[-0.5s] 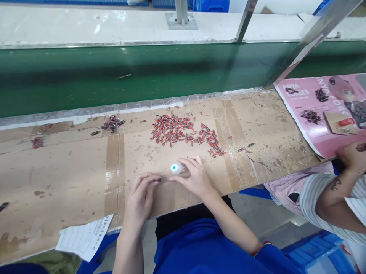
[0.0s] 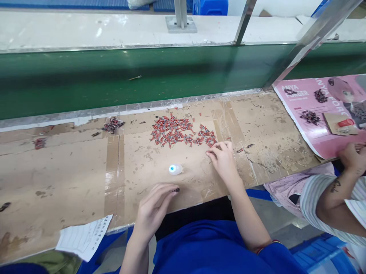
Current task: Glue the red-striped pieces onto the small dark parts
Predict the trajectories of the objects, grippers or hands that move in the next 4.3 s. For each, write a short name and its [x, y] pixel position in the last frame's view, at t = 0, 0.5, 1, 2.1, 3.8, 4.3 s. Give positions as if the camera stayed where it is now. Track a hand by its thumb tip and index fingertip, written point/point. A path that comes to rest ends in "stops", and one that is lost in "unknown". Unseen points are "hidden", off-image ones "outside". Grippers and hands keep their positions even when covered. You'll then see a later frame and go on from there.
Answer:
small dark part: [176, 190] [185, 179] [186, 180] [187, 184] hidden hidden
small red-striped piece: [209, 150] [196, 170] [189, 179] [189, 183] hidden hidden
left hand: [174, 192]/[179, 189] [184, 183]/[188, 178] [187, 183]/[189, 178] [189, 187]/[190, 184] [61, 188]/[64, 190] [158, 174]/[155, 168]
right hand: [207, 151]/[205, 154] [200, 168]/[193, 169] [192, 179]/[185, 178] [193, 184]/[185, 182] [196, 167]/[194, 157] [176, 170]/[176, 163]

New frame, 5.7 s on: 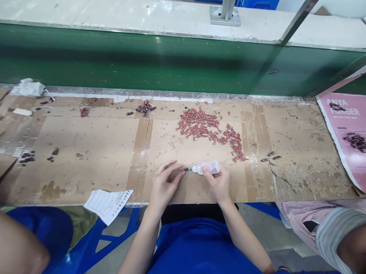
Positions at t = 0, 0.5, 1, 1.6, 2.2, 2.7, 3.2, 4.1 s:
small glue bottle with blue nozzle: [206, 168] [206, 167] [205, 168] [207, 164] [191, 164] stops
small dark part: [184, 170] [185, 170] [185, 170] [185, 170] [171, 175] [189, 184] [203, 188] [207, 189]
small red-striped piece: hidden hidden hidden hidden hidden [233, 157] [218, 185] [211, 189]
left hand: [183, 171]/[183, 167] [183, 171]/[184, 168] [183, 170]/[184, 168] [184, 170]/[184, 168] [169, 178]/[169, 174] [188, 187]/[184, 181] [202, 192]/[201, 185] [209, 193]/[205, 186]
right hand: [202, 166]/[202, 169] [203, 165]/[202, 169] [202, 166]/[201, 170] [201, 170]/[210, 162] [201, 167]/[204, 155] [235, 160]/[230, 162] [219, 189]/[210, 178] [211, 193]/[212, 191]

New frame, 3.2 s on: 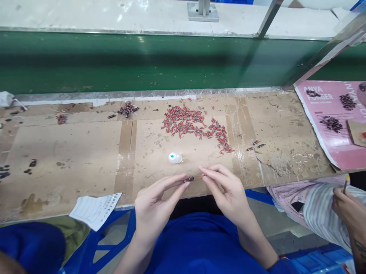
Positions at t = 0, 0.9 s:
left hand: [187, 183]/[186, 176] [195, 183]/[192, 177]
right hand: [203, 178]/[193, 168] [196, 183]/[198, 181]

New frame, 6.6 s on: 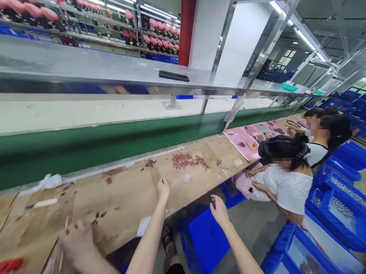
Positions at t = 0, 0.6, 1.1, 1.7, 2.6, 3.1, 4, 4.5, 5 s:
small glue bottle with blue nozzle: [188, 177] [186, 178] [187, 174] [205, 169] [205, 174] [203, 175] [202, 175] [203, 175] [197, 174]
left hand: [167, 172]/[166, 173] [171, 172]/[171, 174] [169, 170]/[170, 169] [182, 176]/[187, 174] [190, 185]/[190, 184] stops
right hand: [210, 204]/[208, 197] [182, 188]/[183, 176] [183, 179]/[183, 175] [201, 170]/[198, 169] [201, 174]/[202, 176] [199, 176]/[200, 178] [200, 176]/[200, 178] [200, 175]/[201, 178] [193, 179]/[197, 174]

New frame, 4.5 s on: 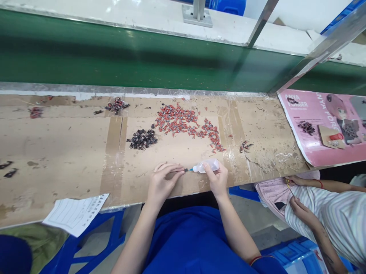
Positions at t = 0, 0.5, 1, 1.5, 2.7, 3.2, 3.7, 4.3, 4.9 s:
small glue bottle with blue nozzle: [206, 167] [193, 161] [187, 158] [187, 158] [187, 158] [187, 158] [187, 158] [187, 158] [193, 158]
small dark part: [185, 170] [183, 170] [180, 169] [181, 174] [194, 177] [196, 181] [191, 183] [173, 173] [146, 158]
small red-striped piece: hidden hidden hidden [213, 150] [197, 177] [199, 180] [194, 182] [174, 173] [147, 158]
left hand: [183, 170]/[183, 170] [183, 171]/[183, 166] [176, 170]/[177, 169] [180, 174]/[181, 174] [193, 182]/[196, 178] [195, 184]/[198, 180] [189, 184]/[192, 181] [169, 178]/[171, 174] [142, 145]/[152, 145]
right hand: [204, 163]/[204, 167] [186, 166]/[197, 159] [213, 153]/[207, 151] [213, 151]/[208, 152] [193, 178]/[196, 174] [197, 179]/[198, 176] [192, 183]/[193, 178] [195, 177]/[198, 165] [185, 163]/[189, 153]

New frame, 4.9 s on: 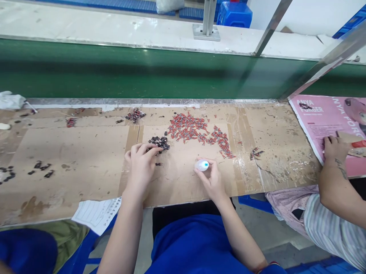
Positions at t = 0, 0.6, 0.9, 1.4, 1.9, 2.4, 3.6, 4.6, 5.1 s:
small glue bottle with blue nozzle: [202, 165] [225, 168] [220, 170] [214, 175] [211, 176] [212, 176] [201, 165] stops
small dark part: hidden [182, 171] [186, 174] [190, 178] [190, 178] [190, 178] [188, 179] [191, 180] [197, 184]
small red-striped piece: hidden hidden hidden hidden hidden hidden hidden [210, 170] [201, 183]
left hand: [155, 152]/[163, 152] [180, 171]/[186, 172] [185, 174]/[185, 177] [188, 179]/[191, 176] [188, 180]/[190, 177] [188, 179]/[189, 178] [188, 178]/[187, 179] [189, 183]/[192, 180] [194, 187]/[198, 185]
right hand: [195, 170]/[199, 160] [220, 169]/[221, 164] [215, 170]/[216, 165] [209, 171]/[208, 173] [207, 173]/[207, 177] [208, 172]/[208, 176] [194, 170]/[199, 158] [214, 171]/[207, 170] [201, 184]/[197, 183]

